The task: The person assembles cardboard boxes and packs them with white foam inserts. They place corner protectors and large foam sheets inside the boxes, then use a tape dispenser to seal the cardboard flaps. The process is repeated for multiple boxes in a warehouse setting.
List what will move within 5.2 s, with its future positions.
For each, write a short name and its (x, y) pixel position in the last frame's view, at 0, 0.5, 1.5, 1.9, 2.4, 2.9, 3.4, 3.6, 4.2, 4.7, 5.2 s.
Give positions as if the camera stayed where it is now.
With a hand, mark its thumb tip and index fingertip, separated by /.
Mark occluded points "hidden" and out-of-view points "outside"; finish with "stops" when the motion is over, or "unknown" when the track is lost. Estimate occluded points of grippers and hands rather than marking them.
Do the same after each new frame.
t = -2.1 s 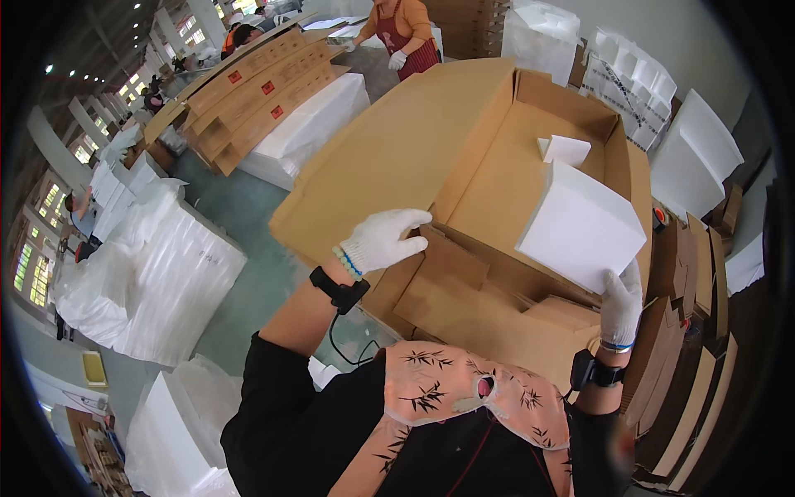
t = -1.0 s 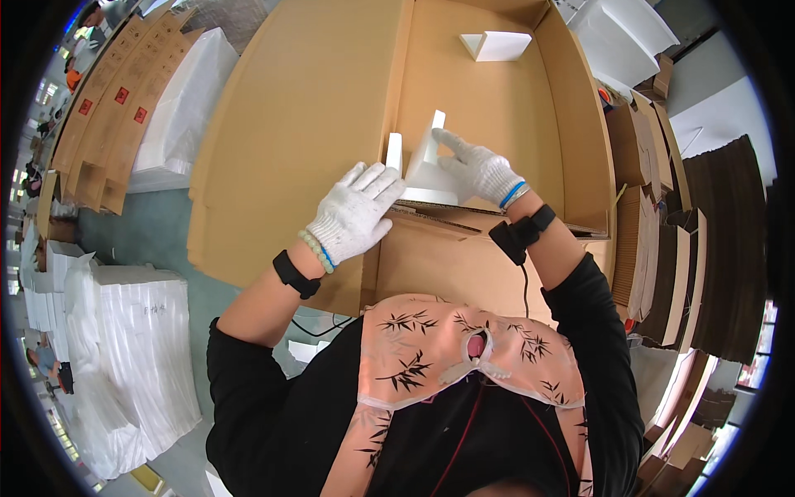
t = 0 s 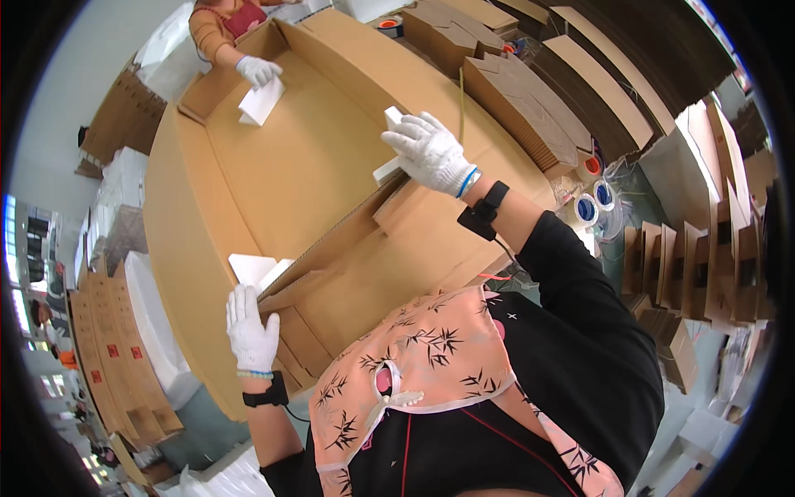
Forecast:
small white foam slab: hidden (578, 253) (618, 266) (574, 174) (467, 161) (267, 190) (318, 232) stops
left hand: (270, 316)/(252, 289) (358, 323)/(355, 306) (367, 306)/(360, 299) (379, 298)/(374, 295) (384, 298)/(383, 295) (382, 294)/(380, 292) (380, 293)/(379, 292) (379, 297)/(371, 296) (384, 269)/(371, 273) (420, 270)/(403, 265) (427, 276)/(404, 279)
right hand: (408, 157)/(392, 141) (600, 225)/(606, 222) (627, 283)/(625, 277) (610, 185)/(590, 128) (514, 129)/(474, 65) (322, 168)/(319, 143) (362, 203)/(337, 189) (428, 182)/(404, 156) (511, 287)/(511, 269) (605, 214)/(605, 206) (655, 131)/(665, 131)

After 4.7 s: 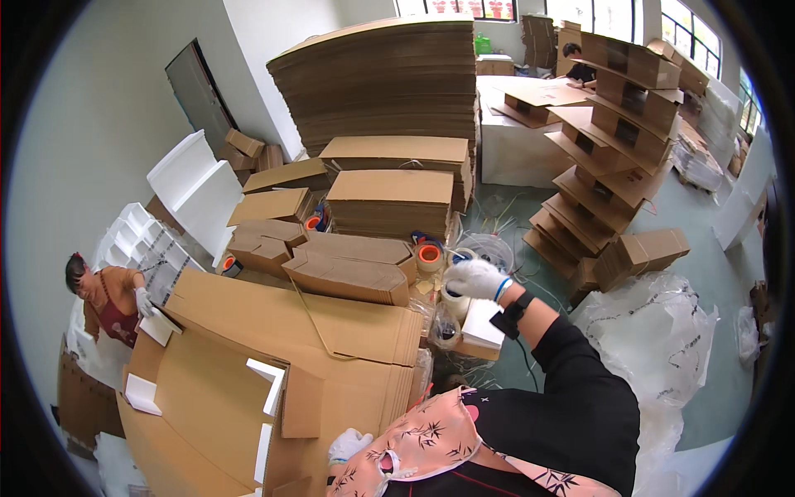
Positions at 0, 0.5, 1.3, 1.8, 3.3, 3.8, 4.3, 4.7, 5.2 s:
long cardboard strip with end flaps: (395, 148) (395, 148) (388, 149) (327, 160) (174, 462) (197, 477) (239, 452) (260, 456) (257, 458)
right hand: (453, 285)/(451, 278) (452, 171)/(460, 159) (456, 155)/(460, 154) (446, 182)/(440, 177) (235, 422)/(219, 397) (215, 381)/(205, 363) (260, 359)/(262, 346) (275, 399)/(285, 389) (264, 399)/(249, 391)

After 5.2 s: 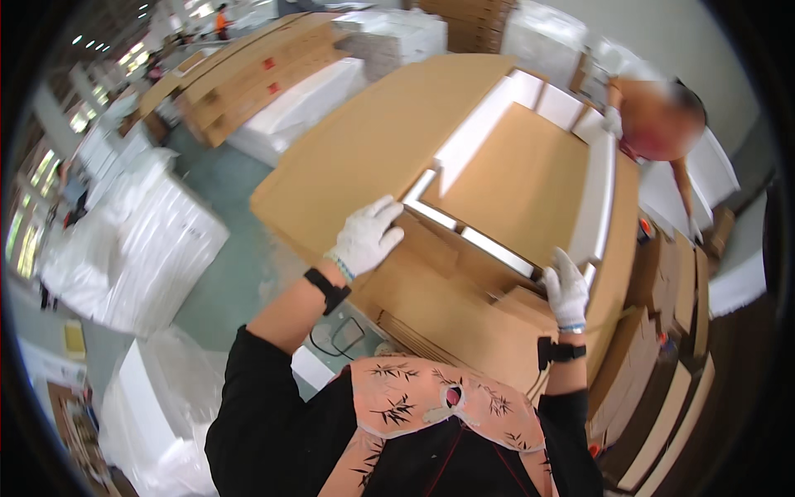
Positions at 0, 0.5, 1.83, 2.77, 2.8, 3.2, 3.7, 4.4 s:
large white foam sheet: (147, 404) (147, 404) (147, 431) (136, 417) (147, 412) (281, 269) (672, 189) (526, 182)
cardboard box with foam lining: (509, 180) (509, 180) (509, 180) (509, 180) (509, 180) (509, 180) (509, 180) (526, 158)
left hand: (397, 234)/(397, 206) (168, 402)/(154, 401) (177, 454)/(164, 466) (186, 438)/(174, 435) (209, 433)/(197, 426) (413, 379)/(431, 359) (480, 230)/(483, 209) (451, 253)/(464, 239)
right hand: (552, 270)/(561, 253) (558, 266)/(566, 250) (391, 397)/(393, 379) (277, 353)/(271, 339) (266, 348)/(256, 338) (395, 275)/(381, 249) (627, 292)/(641, 278) (532, 278)/(512, 260)

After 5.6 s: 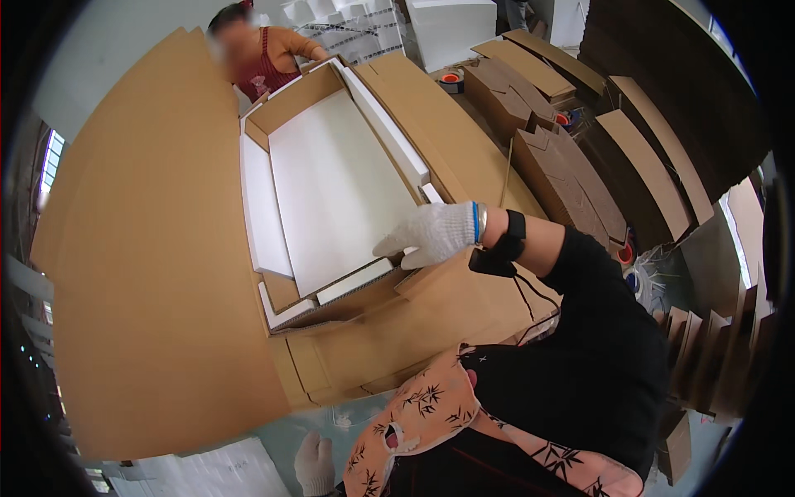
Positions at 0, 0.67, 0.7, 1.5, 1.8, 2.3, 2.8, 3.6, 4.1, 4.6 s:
cardboard box with foam lining: (317, 205) (341, 298) (341, 298) hidden hidden hidden hidden hidden hidden hidden
left hand: (327, 443)/(318, 433) (447, 398)/(447, 387) (455, 399)/(455, 387) (612, 387)/(605, 375) (636, 379)/(629, 369) (648, 372)/(642, 366) (715, 309)/(716, 302) unknown
right hand: (411, 263)/(384, 252) (575, 424)/(575, 402) (587, 427)/(588, 406) unknown

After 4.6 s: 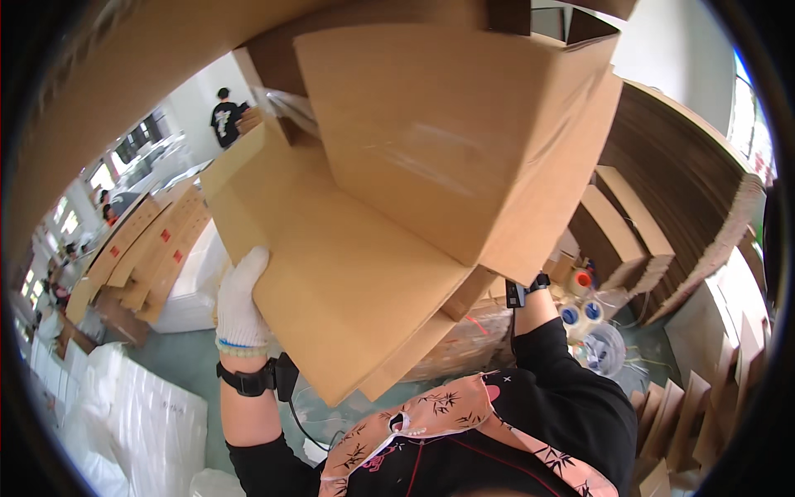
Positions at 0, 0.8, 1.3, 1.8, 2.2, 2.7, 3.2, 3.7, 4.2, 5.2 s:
large cardboard box with lid: (397, 186) (361, 209) (379, 166) (360, 203) (350, 192) (343, 183) (346, 183) (343, 182) (350, 187) (386, 187)
folded cardboard corner piece: hidden hidden hidden hidden (547, 216) (547, 216) (547, 216) (551, 227) (565, 253) (482, 158)
left hand: (258, 249)/(275, 236) (374, 277)/(375, 287) (300, 211)/(288, 193) (216, 226)/(226, 232) (248, 262)/(256, 266) (252, 250)/(251, 257) (255, 249)/(257, 257) (253, 254)/(254, 261) (257, 226)/(253, 231) (288, 187)/(293, 190)
right hand: (558, 207)/(530, 187) (441, 204)/(433, 208) (445, 170)/(449, 158) (432, 177)/(437, 161) (472, 205)/(479, 181) (543, 277)/(550, 263) (548, 275)/(556, 266) (565, 279)/(573, 268) (576, 274)/(582, 272) (481, 147)/(482, 153)

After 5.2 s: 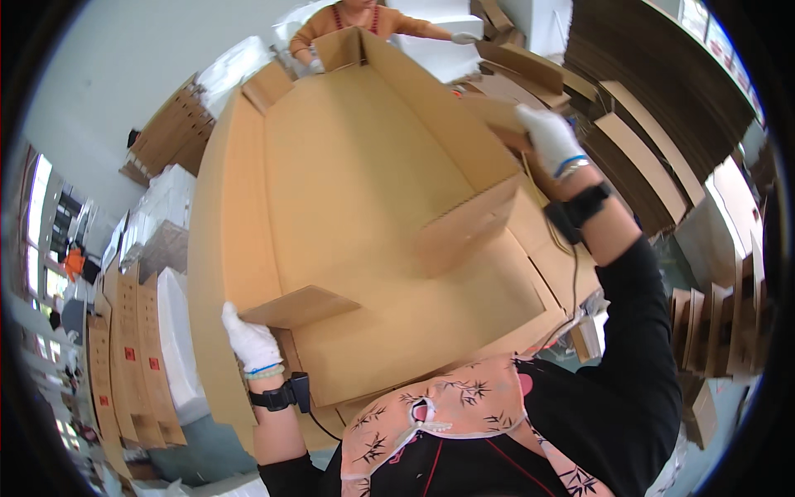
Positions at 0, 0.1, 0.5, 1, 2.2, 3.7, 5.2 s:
large cardboard box with lid: (354, 199) (328, 204) (290, 209) (270, 210) (361, 162) (357, 255) (357, 255)
folded cardboard corner piece: (497, 114) (499, 64) (300, 251) (341, 226) hidden hidden hidden
flat rectangular cardboard panel: (643, 164) hidden hidden hidden (655, 155) (344, 200) hidden
left hand: (222, 306)/(230, 293) (228, 311)/(235, 302) (245, 299)/(249, 288) (270, 291)/(265, 286) (234, 363)/(236, 340) (303, 359)/(289, 344) (313, 285)/(270, 253)
right hand: (514, 108)/(512, 116) (526, 46)/(519, 56) (265, 241)/(278, 235) (324, 209)/(323, 204) (634, 177)/(653, 166) (439, 102)/(411, 99) (579, 431)/(578, 428)

